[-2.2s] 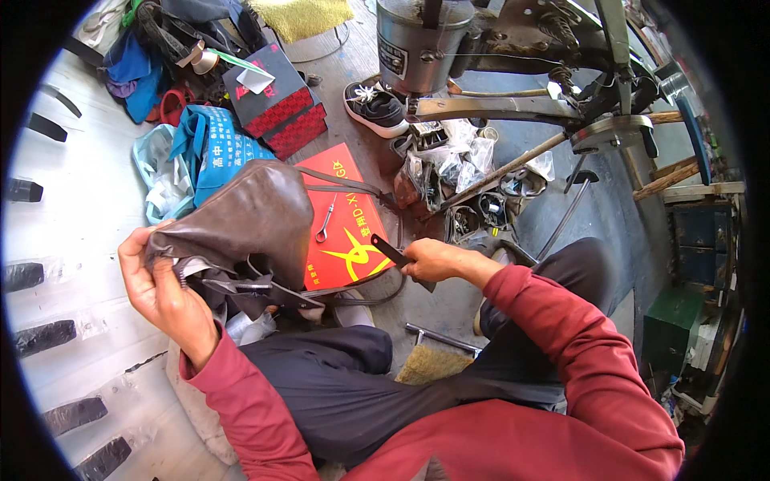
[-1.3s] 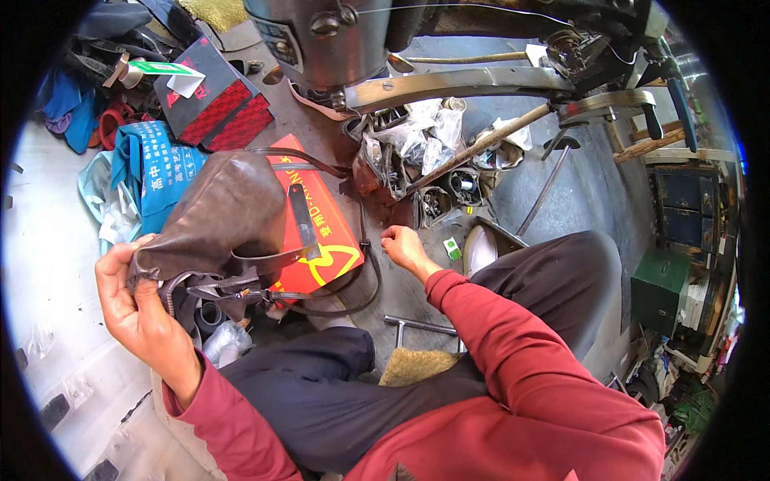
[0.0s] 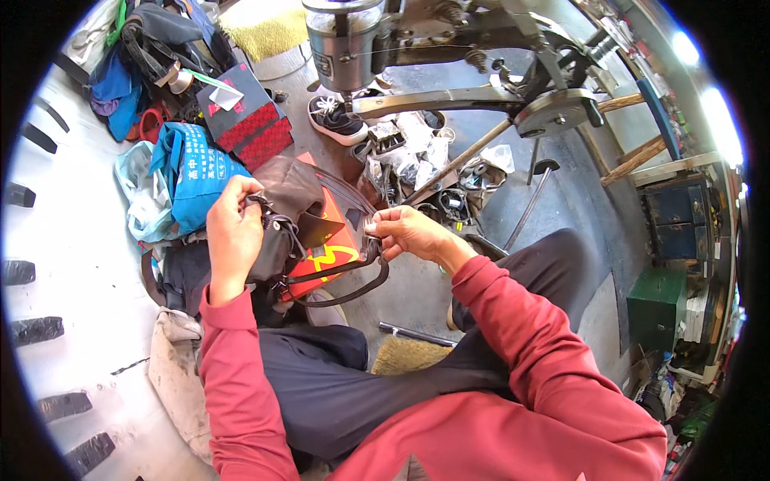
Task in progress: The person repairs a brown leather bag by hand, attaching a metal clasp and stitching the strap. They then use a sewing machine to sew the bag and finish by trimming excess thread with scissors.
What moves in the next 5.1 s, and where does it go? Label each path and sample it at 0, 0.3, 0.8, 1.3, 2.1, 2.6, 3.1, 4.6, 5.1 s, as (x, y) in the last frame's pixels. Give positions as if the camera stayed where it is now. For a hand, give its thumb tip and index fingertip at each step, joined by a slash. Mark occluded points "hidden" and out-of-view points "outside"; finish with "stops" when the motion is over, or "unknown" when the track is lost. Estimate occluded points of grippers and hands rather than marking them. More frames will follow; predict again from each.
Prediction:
brown leather bag with strap: (286, 216) (306, 215) (298, 227) (282, 238) (291, 226) (297, 219) (293, 228) (287, 223) (285, 227)
left hand: (252, 202)/(256, 192) (283, 223)/(284, 197) (362, 286)/(360, 270) (374, 289)/(374, 282) (286, 274)/(264, 283) (232, 247)/(234, 248) (222, 251)/(233, 260) (216, 235)/(233, 235) (207, 243)/(234, 259)
right hand: (369, 229)/(373, 232) (373, 243)/(376, 249) (370, 262)/(375, 274) (376, 297)/(364, 281) (383, 266)/(374, 266) (385, 234)/(370, 239) (415, 181)/(395, 197) (420, 206)/(424, 217) (404, 224)/(403, 223)

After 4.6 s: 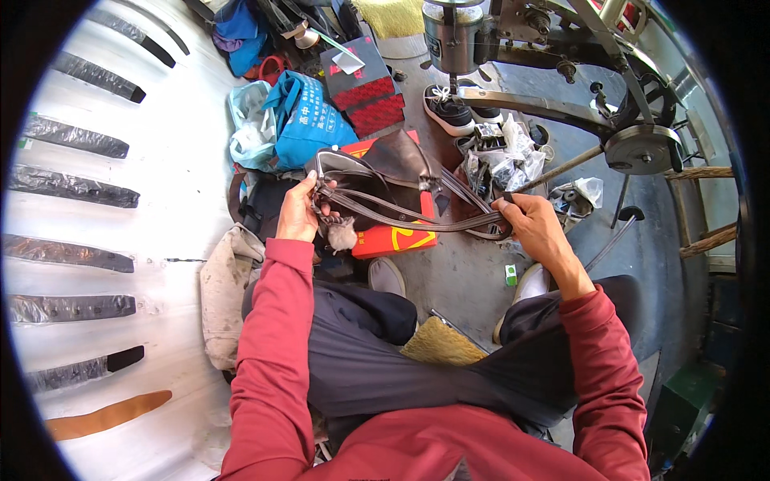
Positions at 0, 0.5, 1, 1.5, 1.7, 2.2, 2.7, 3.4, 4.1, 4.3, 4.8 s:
left hand: (311, 173)/(327, 179) (301, 177)/(321, 199) (322, 205)/(331, 204) (322, 209)/(331, 205) (321, 208)/(332, 204) (330, 202)/(333, 208) (337, 209)/(320, 208) (400, 196)/(410, 168) (390, 189)/(400, 176) (397, 190)/(404, 181) (399, 186)/(405, 175)
right hand: (501, 202)/(503, 215) (483, 214)/(483, 214) (475, 214)/(471, 206) (468, 208)/(471, 200) (462, 205)/(466, 199) (431, 199)/(439, 178) (429, 189)/(430, 182) (427, 189)/(424, 186) (431, 194)/(429, 187) (436, 196)/(432, 188) (428, 201)/(419, 187)

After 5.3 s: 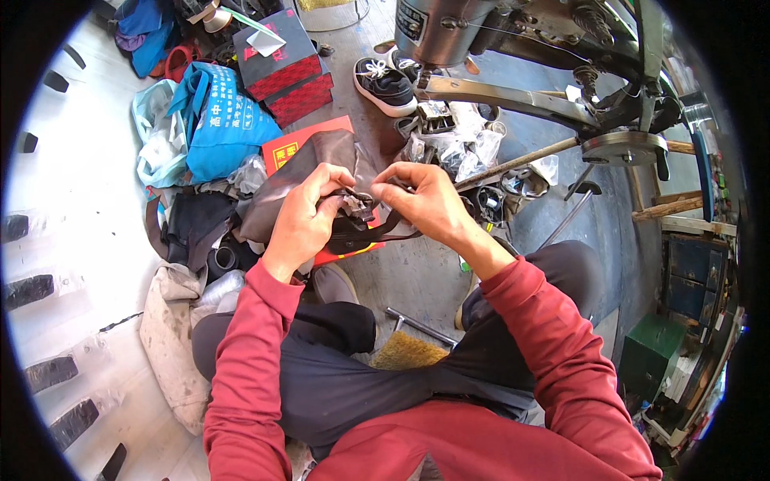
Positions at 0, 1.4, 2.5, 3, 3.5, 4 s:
brown leather bag with strap: (310, 188) (314, 185) (309, 188) (308, 188) (307, 186) (326, 181)
left hand: (340, 199)/(348, 183) (351, 212)/(352, 205) (342, 200)/(349, 198) (347, 202)/(355, 198) (354, 200)/(356, 201) (342, 203)/(345, 201)
right hand: (377, 195)/(375, 193) (361, 202)/(363, 203) (383, 202)/(368, 183) (381, 206)/(375, 177) (381, 208)/(372, 169) (385, 213)/(388, 211)

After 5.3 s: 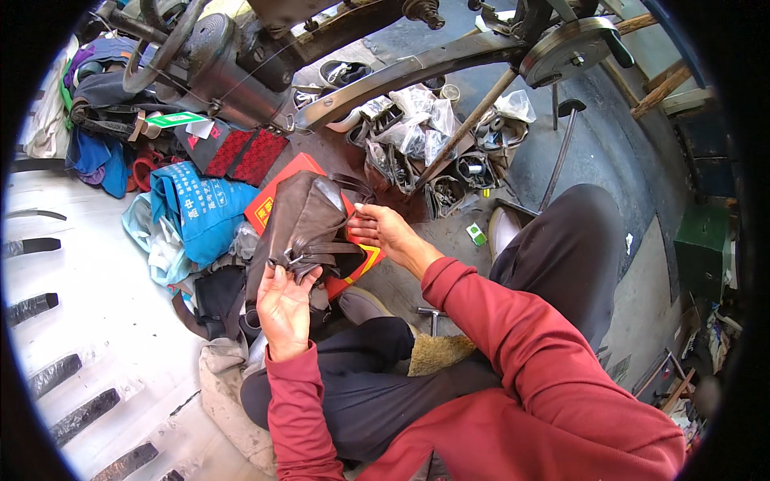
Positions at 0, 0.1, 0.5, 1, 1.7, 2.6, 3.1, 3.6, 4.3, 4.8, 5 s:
brown leather bag with strap: (301, 231) (302, 229) (302, 233) (305, 225) (306, 227) (299, 242) (297, 237) (288, 244) stops
left hand: (276, 269)/(280, 252) (282, 269)/(284, 254) (298, 269)/(302, 246) (297, 271)/(304, 253) (297, 273)/(301, 248) (308, 263)/(308, 249) (308, 260)/(313, 239) (299, 252)/(310, 228) (300, 250)/(305, 238) stops
right hand: (357, 204)/(352, 215) (355, 197)/(348, 204) (316, 201)/(302, 169) (310, 276)/(299, 264) (353, 203)/(354, 212) (296, 331)/(292, 298) (312, 247)/(332, 258) (330, 237)/(296, 211) (319, 289)/(313, 296) (333, 259)/(329, 278) (335, 253)/(334, 261)

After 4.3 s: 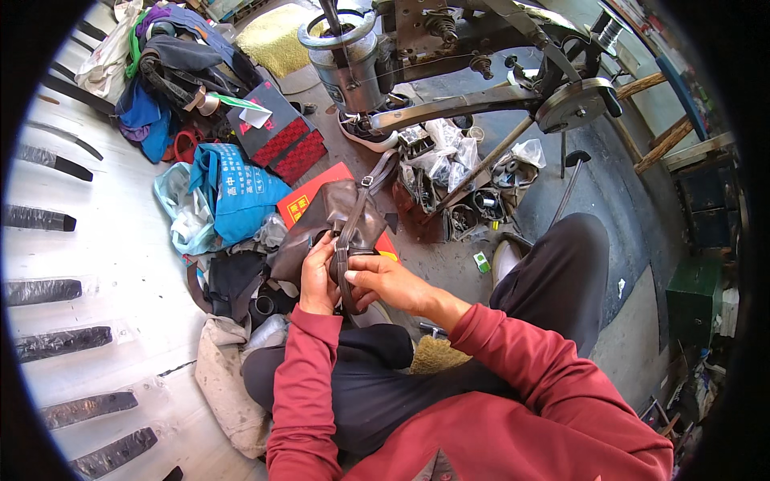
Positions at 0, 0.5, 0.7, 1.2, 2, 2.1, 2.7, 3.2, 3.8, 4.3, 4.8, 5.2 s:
brown leather bag with strap: (332, 228) (329, 228) (326, 228) (320, 233) (316, 232) (316, 232) (315, 235) (316, 231) (324, 226) (338, 222) (346, 223) (342, 228)
left hand: (332, 239)/(339, 229) (334, 239)/(342, 232) (337, 239)/(342, 234) (346, 236)/(354, 232) (343, 234)/(352, 229) (343, 234)/(352, 229) (345, 234)/(350, 229) (346, 234)/(347, 230) (346, 238)/(344, 232) (338, 236)/(340, 229) (315, 232)/(331, 221) (327, 245)/(322, 222)
right hand: (348, 272)/(340, 279) (364, 249)/(356, 267) (367, 244)/(363, 253) (367, 244)/(369, 236) (361, 243)/(365, 234) (362, 242)/(366, 234) (363, 223)/(372, 238) (378, 230)/(366, 228) (355, 255)/(342, 262) (323, 339)/(325, 339) (281, 327)/(272, 330) (277, 339)/(271, 337)

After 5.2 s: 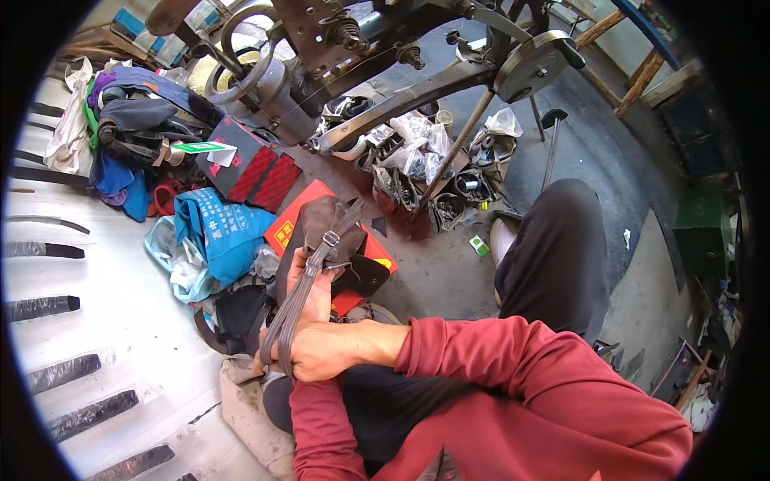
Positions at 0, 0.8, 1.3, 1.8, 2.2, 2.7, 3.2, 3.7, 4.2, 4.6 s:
brown leather bag with strap: (325, 250) (318, 252) (307, 256) (325, 261) (315, 268) (332, 284) (333, 285) (336, 279) stops
left hand: (315, 269)/(306, 247) (301, 256)/(297, 241) (294, 253)/(292, 244) (321, 257)/(320, 252) (343, 268)/(341, 269) (326, 287)/(324, 285) (331, 291)/(331, 287) (334, 286)/(334, 282) (335, 281)/(336, 280) (331, 277)/(339, 272)
right hand: (286, 371)/(280, 369) (293, 352)/(276, 363) (347, 327)/(320, 335) (404, 232)/(395, 197) (335, 258)/(312, 252) (334, 266)/(330, 272) (343, 274)/(331, 274) (338, 264)/(341, 271) (346, 286)/(351, 278) (351, 274)/(354, 275)

